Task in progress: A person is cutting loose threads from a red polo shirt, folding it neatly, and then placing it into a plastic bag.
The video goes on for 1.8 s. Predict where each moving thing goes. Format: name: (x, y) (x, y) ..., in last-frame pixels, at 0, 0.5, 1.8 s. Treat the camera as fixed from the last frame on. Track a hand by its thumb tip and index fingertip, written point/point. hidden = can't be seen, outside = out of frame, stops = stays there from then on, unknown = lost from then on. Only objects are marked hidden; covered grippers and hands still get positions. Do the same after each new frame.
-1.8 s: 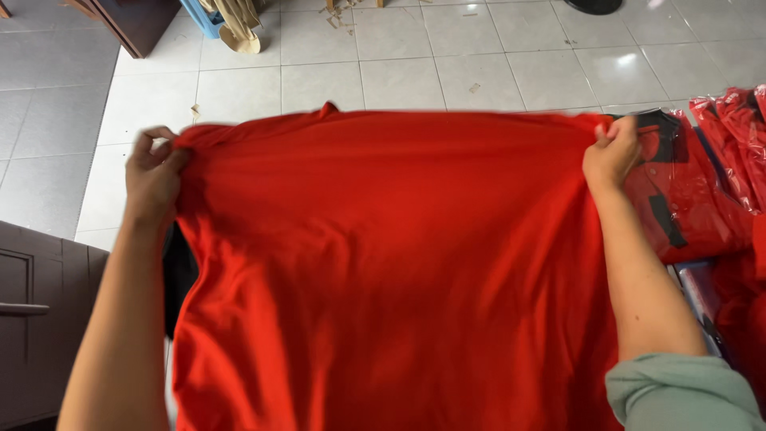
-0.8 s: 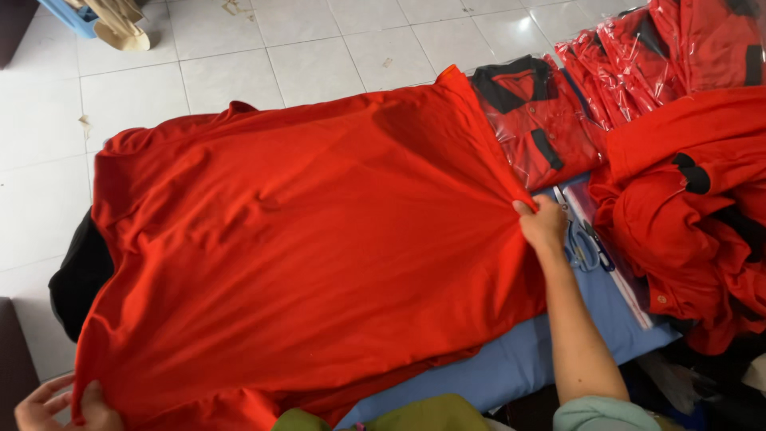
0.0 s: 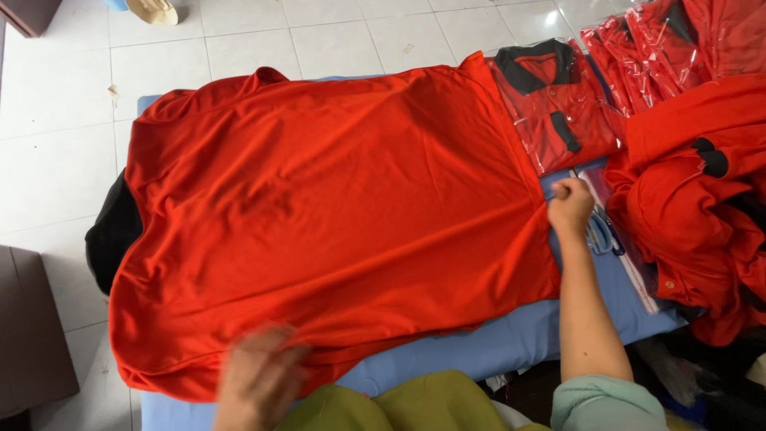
red long-sleeved polo shirt: (335, 227) (331, 227) (348, 184)
left hand: (302, 376)/(301, 350) (320, 399)/(326, 410) (151, 181)/(199, 193)
right hand: (561, 192)/(558, 190) (546, 338)/(549, 343) (540, 161)/(543, 160)

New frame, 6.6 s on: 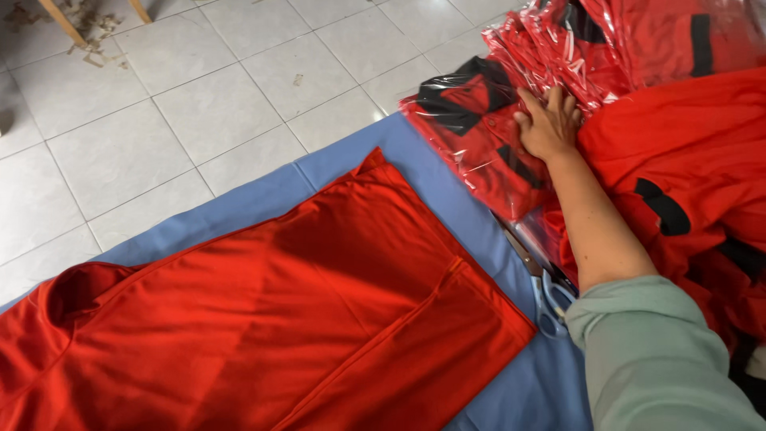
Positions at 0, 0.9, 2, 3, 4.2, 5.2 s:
red long-sleeved polo shirt: (245, 329) (245, 329) (260, 324) (282, 332) (306, 316) (305, 324)
scissors with light blue handles: (542, 285) (542, 252) (567, 348) stops
right hand: (519, 123)/(525, 96) (555, 301)/(541, 272) (561, 355)/(564, 350) (508, 369)/(505, 352) (545, 351)/(569, 358) (554, 357)/(579, 352)

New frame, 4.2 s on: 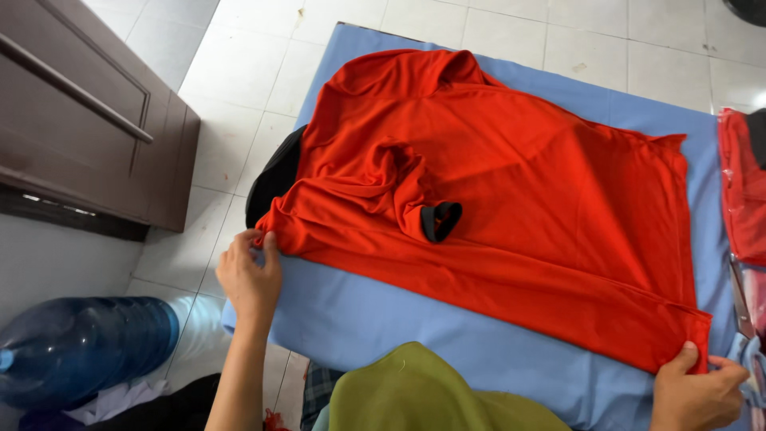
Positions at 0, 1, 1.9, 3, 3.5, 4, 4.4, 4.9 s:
red long-sleeved polo shirt: (479, 210) (474, 215) (474, 209) (452, 206) (463, 204) (464, 206) (458, 205) (458, 212)
left hand: (269, 243)/(263, 247) (237, 252)/(246, 254) (296, 229)/(289, 220) (303, 240)/(266, 204) (291, 249)/(283, 215) (279, 252)/(296, 260) (284, 267)/(303, 257) (348, 90)/(329, 90)
right hand: (693, 356)/(716, 374) (700, 364)/(735, 374) (667, 325)/(671, 316) (657, 184)/(662, 182) (664, 224)/(668, 228) (603, 307)/(597, 287) (620, 314)/(633, 293) (664, 157)/(682, 135)

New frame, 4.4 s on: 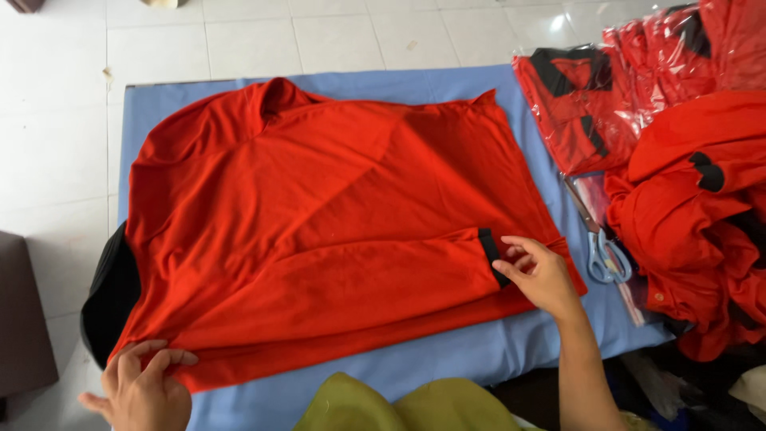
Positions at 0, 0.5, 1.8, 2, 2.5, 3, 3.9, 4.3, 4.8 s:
red long-sleeved polo shirt: (329, 233) (340, 231) (334, 264) (344, 264) (336, 263) (349, 261) (330, 265) (320, 266) (323, 246)
left hand: (166, 389)/(186, 366) (161, 164)/(140, 169) (86, 269)/(124, 245) (43, 272)/(57, 243) (174, 216)/(169, 204) (196, 234)/(191, 227) outside unknown
right hand: (500, 270)/(502, 246) (483, 117)/(487, 95) (490, 157)/(485, 139) (376, 138)/(388, 98) (363, 399)/(363, 397) (439, 174)/(448, 176) (425, 242)/(432, 232) (376, 309)/(363, 297) (457, 135)/(449, 140)

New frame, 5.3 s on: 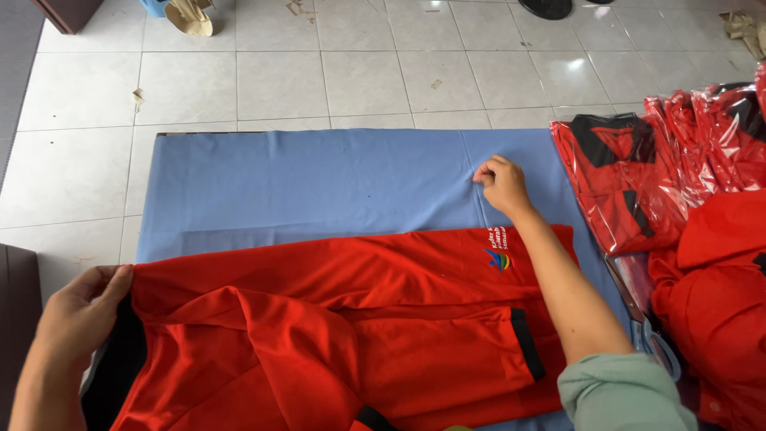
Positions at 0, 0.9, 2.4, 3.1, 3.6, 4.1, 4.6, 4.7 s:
red long-sleeved polo shirt: (341, 335) (354, 343) (363, 356) (359, 403) (381, 330) (385, 330) (357, 347) (359, 345)
left hand: (128, 277)/(140, 286) (129, 283)/(136, 272) (112, 314)/(127, 312) (123, 301)/(111, 315) (136, 293)/(114, 305) (110, 296)/(109, 287) (116, 295)/(103, 299) (108, 295)/(92, 304)
right hand: (481, 182)/(479, 186) (539, 218)/(540, 212) (568, 308)/(561, 289) (589, 257)/(587, 245) (549, 220)/(569, 240) (555, 217)/(575, 233) (555, 225)/(571, 229) (557, 223)/(570, 232)

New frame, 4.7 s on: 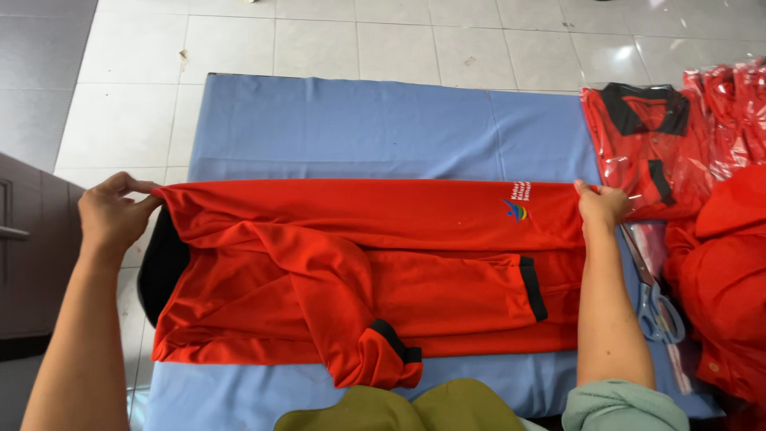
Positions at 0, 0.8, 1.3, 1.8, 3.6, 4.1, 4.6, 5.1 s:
red long-sleeved polo shirt: (377, 273) (394, 270) (385, 276) (376, 279) (384, 294) (349, 291) (370, 267) (379, 273)
left hand: (166, 201)/(153, 207) (156, 210)/(178, 218) (216, 231)/(217, 228) (311, 311)/(309, 296) (222, 257)/(226, 254) (218, 290)/(259, 308) (251, 316)/(236, 304) (337, 350)/(323, 294)
right hand: (577, 185)/(590, 196) (567, 192)/(572, 192) (378, 374)/(395, 343) (463, 318)/(461, 307) unknown

